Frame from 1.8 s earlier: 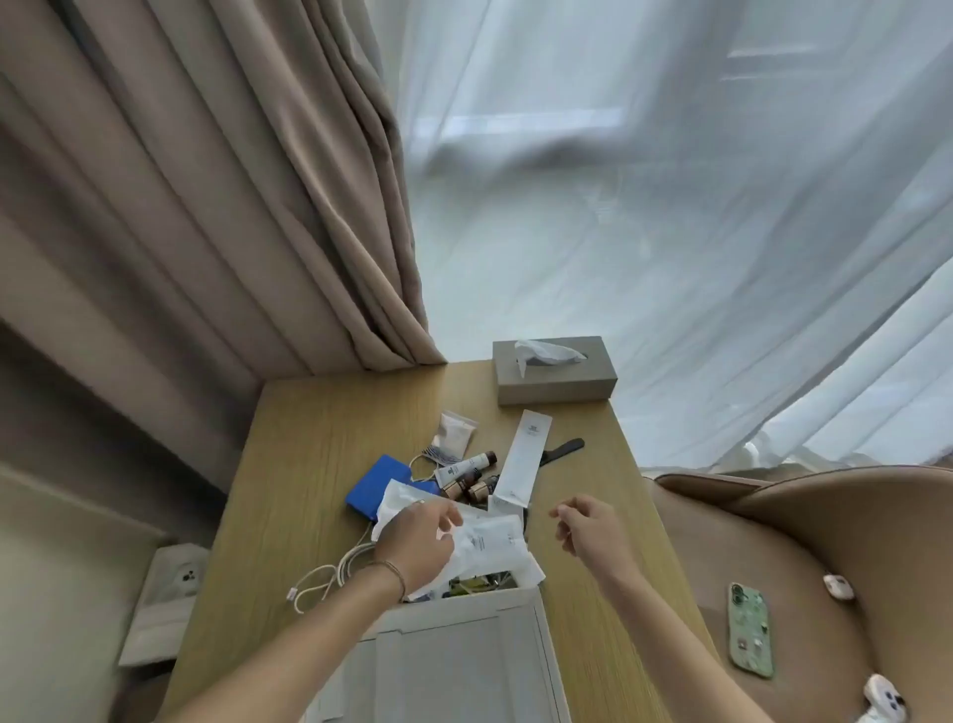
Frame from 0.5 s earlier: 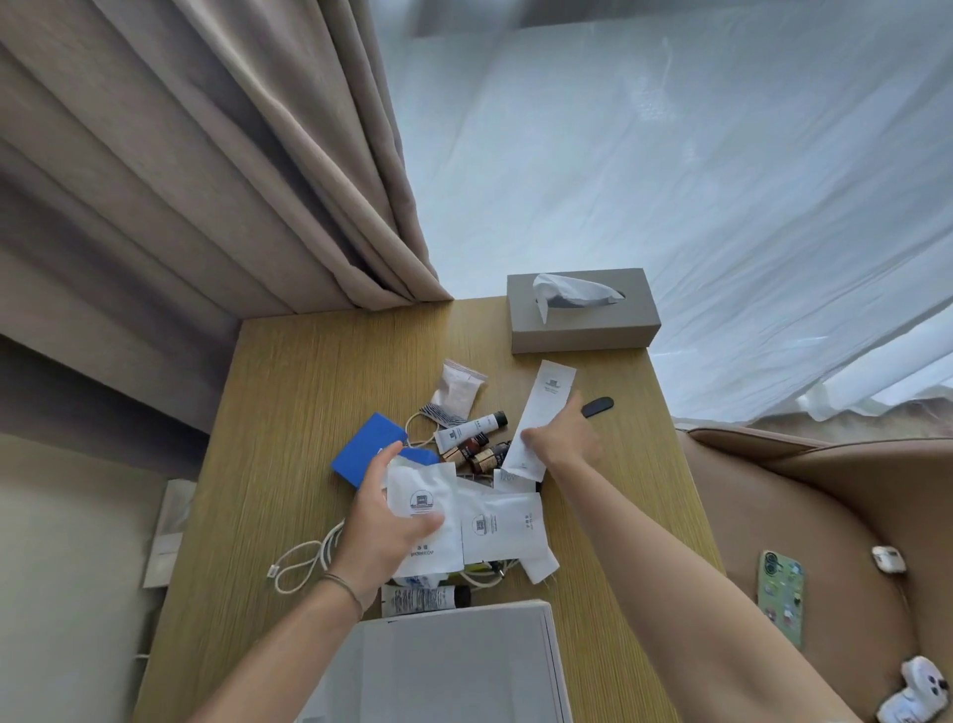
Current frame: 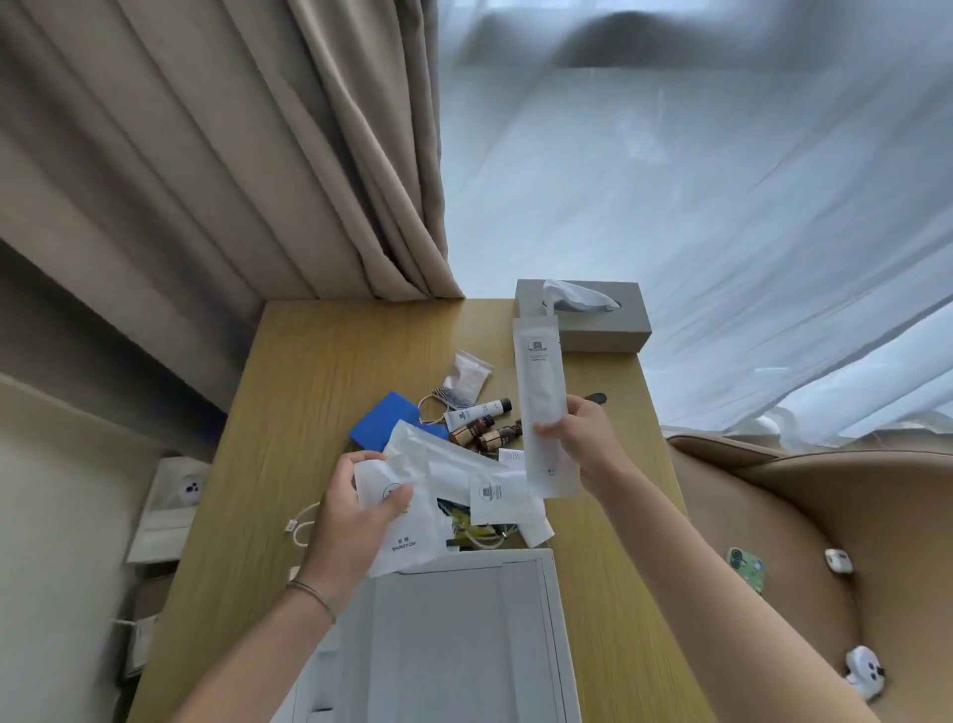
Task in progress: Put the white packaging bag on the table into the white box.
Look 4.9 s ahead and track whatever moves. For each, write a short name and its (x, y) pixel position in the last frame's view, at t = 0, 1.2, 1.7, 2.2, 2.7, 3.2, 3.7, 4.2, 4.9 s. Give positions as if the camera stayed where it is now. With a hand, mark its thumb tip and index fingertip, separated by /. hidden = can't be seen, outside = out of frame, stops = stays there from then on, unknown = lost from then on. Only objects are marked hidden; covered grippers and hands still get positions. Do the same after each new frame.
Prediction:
long white packet: (543, 405) (405, 704) outside stops
small white sachet: (399, 514) (282, 656) (339, 695) outside outside stops
small white sachet: (502, 496) (502, 496) (502, 496) (502, 496) (502, 496) (502, 496) (497, 494) (541, 463) (571, 490)
long white packet: (439, 455) (439, 455) (439, 455) (439, 455) (439, 455) (439, 455) (439, 455) (439, 455) (416, 437)
left hand: (409, 490)/(388, 465) (291, 617)/(271, 590) (351, 664)/(337, 623) (461, 670)/(453, 668) (485, 669)/(475, 657) (455, 630)/(470, 623) (444, 564)/(462, 560) (440, 473)/(458, 470) (478, 481)/(493, 445)
right hand: (536, 427)/(535, 413) (428, 673)/(427, 676) (439, 666)/(457, 675) (494, 634)/(488, 644) (505, 603)/(499, 616) (509, 500)/(500, 496) (500, 510)/(507, 447) (527, 455)/(532, 447) (561, 475)/(561, 466)

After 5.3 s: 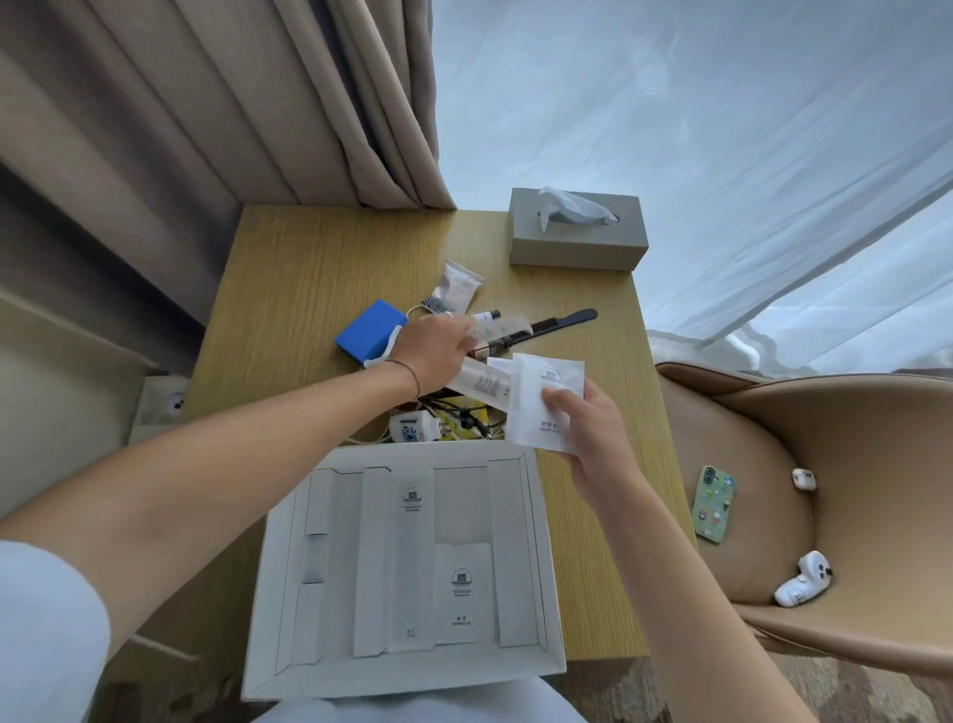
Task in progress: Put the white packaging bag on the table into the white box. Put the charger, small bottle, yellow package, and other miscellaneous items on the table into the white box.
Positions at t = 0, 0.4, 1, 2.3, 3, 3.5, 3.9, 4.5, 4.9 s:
small white sachet: (545, 402) (464, 477) (451, 507) hidden (434, 511) stops
long white packet: (474, 334) (410, 292) (309, 404) (474, 547) (475, 563) stops
long white packet: (474, 377) (474, 377) (474, 377) (474, 377) (474, 377) (449, 356) (486, 331) (572, 344) (589, 361)
left hand: (471, 331)/(464, 337) (409, 268)/(408, 258) (299, 375)/(302, 376) (469, 533)/(468, 515) (416, 491)/(418, 479) (378, 421)/(385, 415) (396, 387)/(407, 384) (491, 380)/(501, 353) (509, 385)/(516, 359)
right hand: (540, 394)/(539, 375) (476, 490)/(462, 464) (473, 508)/(469, 508) (498, 471)/(493, 487) (485, 380)/(478, 384) (467, 374)/(463, 344) (476, 329)/(481, 342) (560, 337)/(555, 354) (573, 355)/(566, 367)

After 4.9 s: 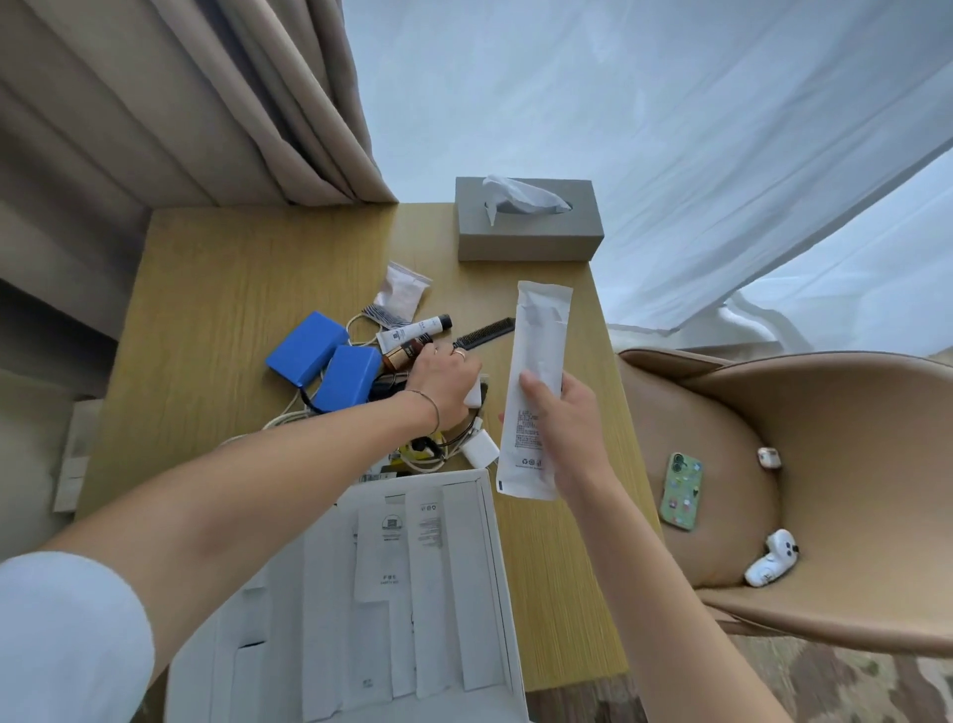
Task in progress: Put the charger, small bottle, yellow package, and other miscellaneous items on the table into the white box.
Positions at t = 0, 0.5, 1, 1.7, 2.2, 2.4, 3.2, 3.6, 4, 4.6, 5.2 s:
long white packet: (535, 391) (451, 495) (371, 599) (352, 632) stops
white 120W charger: (474, 392) (398, 368) (276, 461) (332, 561) (394, 645) (390, 656) (382, 654) stops
small white charger: (479, 449) (479, 449) (479, 449) (479, 449) (479, 449) (479, 449) (472, 446) (480, 438) (497, 426) (383, 543) (349, 590)
small white bottle with blue pattern: (361, 456) (361, 456) (361, 456) (361, 456) (361, 456) (361, 456) (361, 456) (361, 456) (367, 454) (345, 429) (268, 486)
left hand: (463, 398)/(469, 369) (424, 381)/(400, 342) (305, 465)/(282, 428) (361, 583)/(338, 521) (383, 677)/(399, 603) (375, 684)/(398, 611) (346, 431)/(361, 433) (345, 428)/(353, 428) (362, 467)/(362, 435) (355, 436)/(324, 436) (279, 494)/(264, 490)
right hand: (523, 373)/(516, 387) (447, 463)/(449, 496) (371, 590)/(371, 581) (414, 536)/(405, 558) (422, 528)/(403, 542) (418, 517)/(401, 532) (470, 457)/(465, 436) (466, 449)/(475, 427) (493, 405)/(465, 422) (368, 545)/(376, 546) (334, 575)/(359, 571)

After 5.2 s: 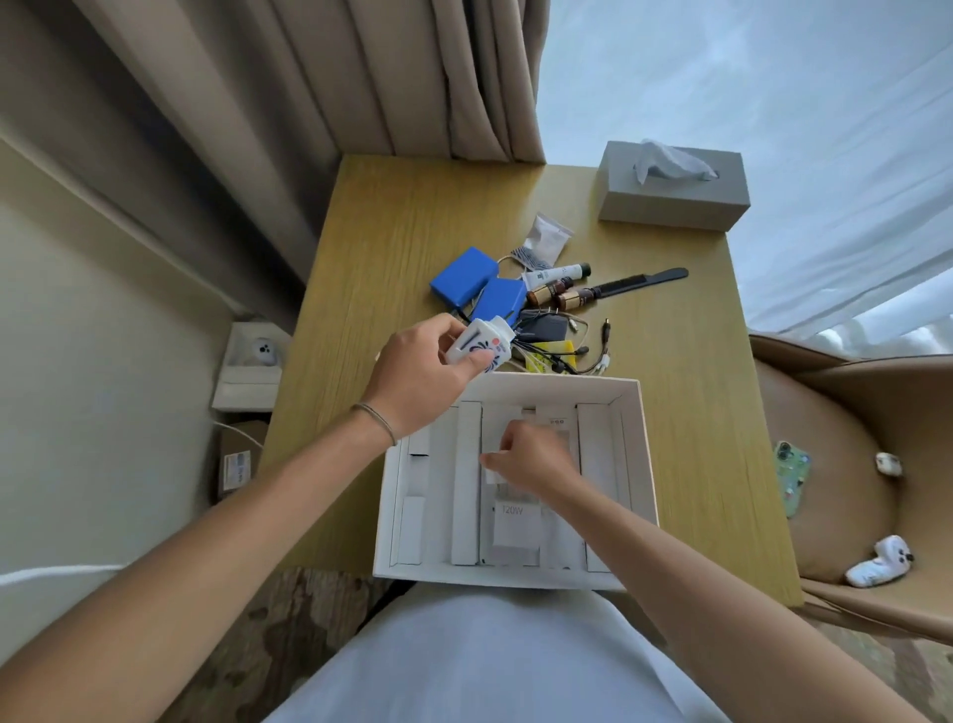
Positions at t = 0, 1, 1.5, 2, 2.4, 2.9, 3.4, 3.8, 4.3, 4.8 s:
small white bottle with blue pattern: (481, 344) (516, 423) (518, 431) stops
yellow tea packet: (549, 355) (549, 355) (549, 355) (549, 355) (554, 353) (609, 287) (638, 324) (625, 358) (558, 451) (542, 482)
small brown bottle: (548, 292) (548, 292) (548, 292) (548, 292) (548, 292) (548, 292) (557, 276) (566, 261) (528, 326) (500, 403)
left hand: (490, 351)/(474, 350) (515, 421)/(503, 409) (520, 397)/(523, 390) (502, 318)/(506, 310) (494, 308)/(501, 305) (535, 278)/(540, 279) (547, 289)/(556, 273) (556, 274)/(576, 235) (537, 342)/(543, 301) (511, 417)/(513, 383)
right hand: (482, 456)/(503, 457) (569, 447)/(561, 449) (593, 373)/(583, 374) (582, 325)/(572, 333) (566, 344)/(567, 346) (623, 291)/(624, 295) (634, 340)/(648, 294) (614, 359)/(617, 334) (577, 427)/(564, 422) (559, 453)/(545, 442)

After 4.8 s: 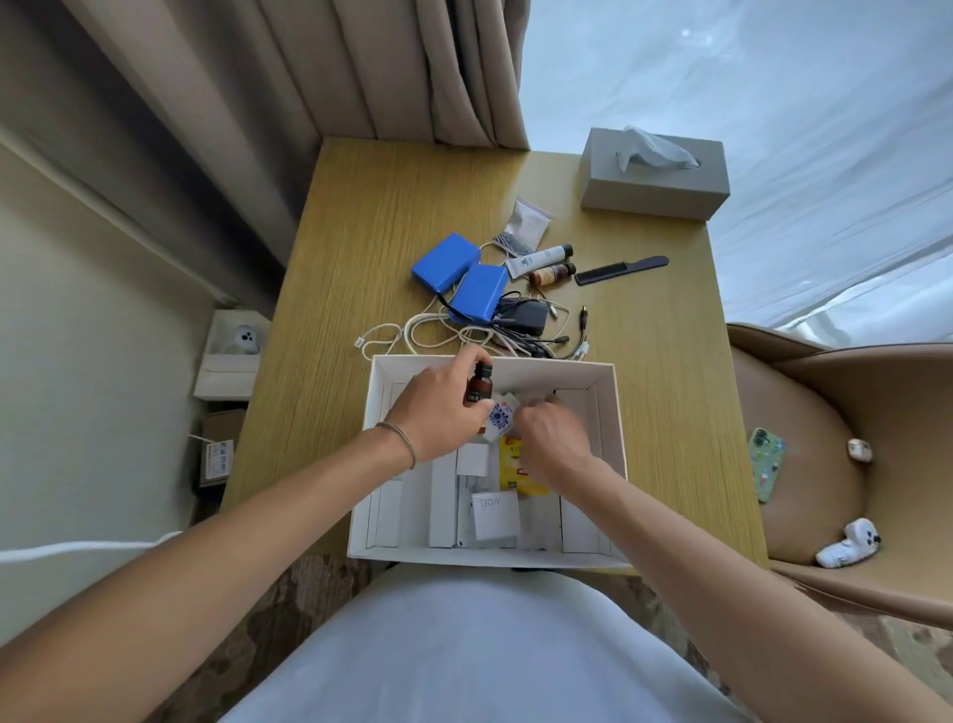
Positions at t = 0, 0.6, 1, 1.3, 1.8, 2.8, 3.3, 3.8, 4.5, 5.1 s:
small brown bottle: (478, 388) (533, 482) (522, 523) stops
small brown bottle: (552, 274) (552, 274) (552, 274) (552, 274) (552, 274) (567, 254) (606, 271) (595, 292) (544, 410) hidden
white tube with black cap: (538, 259) (538, 259) (538, 259) (538, 259) (538, 259) (538, 259) (556, 255) (552, 233) (538, 297) (494, 402)
left hand: (488, 400)/(490, 367) (549, 481)/(536, 451) (536, 507)/(527, 491) (547, 459)/(540, 456) (528, 318)/(531, 320) (517, 261)/(525, 260) (539, 250)/(546, 241) (551, 250)/(541, 242) (546, 291)/(537, 275) (506, 399)/(501, 354)
right hand: (537, 437)/(524, 426) (564, 417)/(565, 418) (574, 418)/(570, 419) (565, 397)/(557, 400) (585, 286)/(569, 286) (559, 256)/(564, 261) (603, 260)/(600, 261) (589, 282)/(590, 273) (534, 401)/(549, 413) (535, 407)/(542, 404)

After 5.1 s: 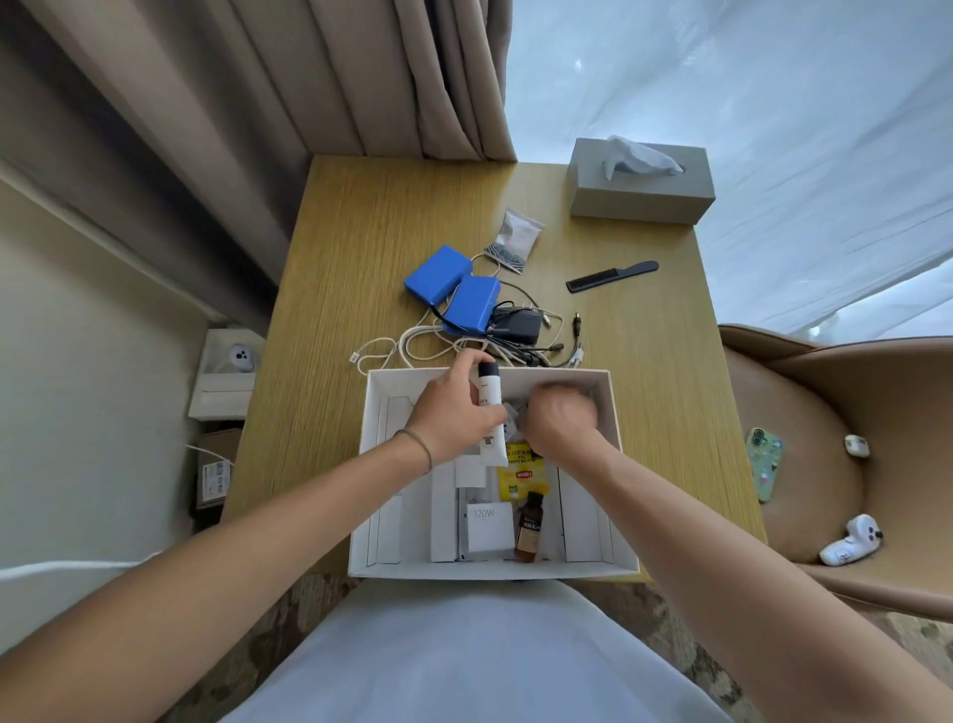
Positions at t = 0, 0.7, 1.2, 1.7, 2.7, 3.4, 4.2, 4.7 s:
white tube with black cap: (491, 413) (421, 496) (416, 533) (417, 507) stops
small pouch with patterned edge: (514, 240) (514, 240) (514, 240) (514, 240) (514, 240) (522, 241) (464, 210) (404, 257)
left hand: (503, 409)/(496, 364) (427, 466)/(437, 451) (419, 472)/(423, 469) (460, 367)/(469, 359) (488, 269)/(494, 263) (527, 245)/(503, 206) (476, 198)/(461, 198) (409, 248)/(399, 241)
right hand: (532, 416)/(539, 413) (520, 418)/(526, 432) (506, 418)/(507, 429) (512, 326)/(505, 336) (562, 326)/(540, 325) (555, 313)/(540, 313) (492, 365)/(491, 372) (480, 374)/(485, 379)

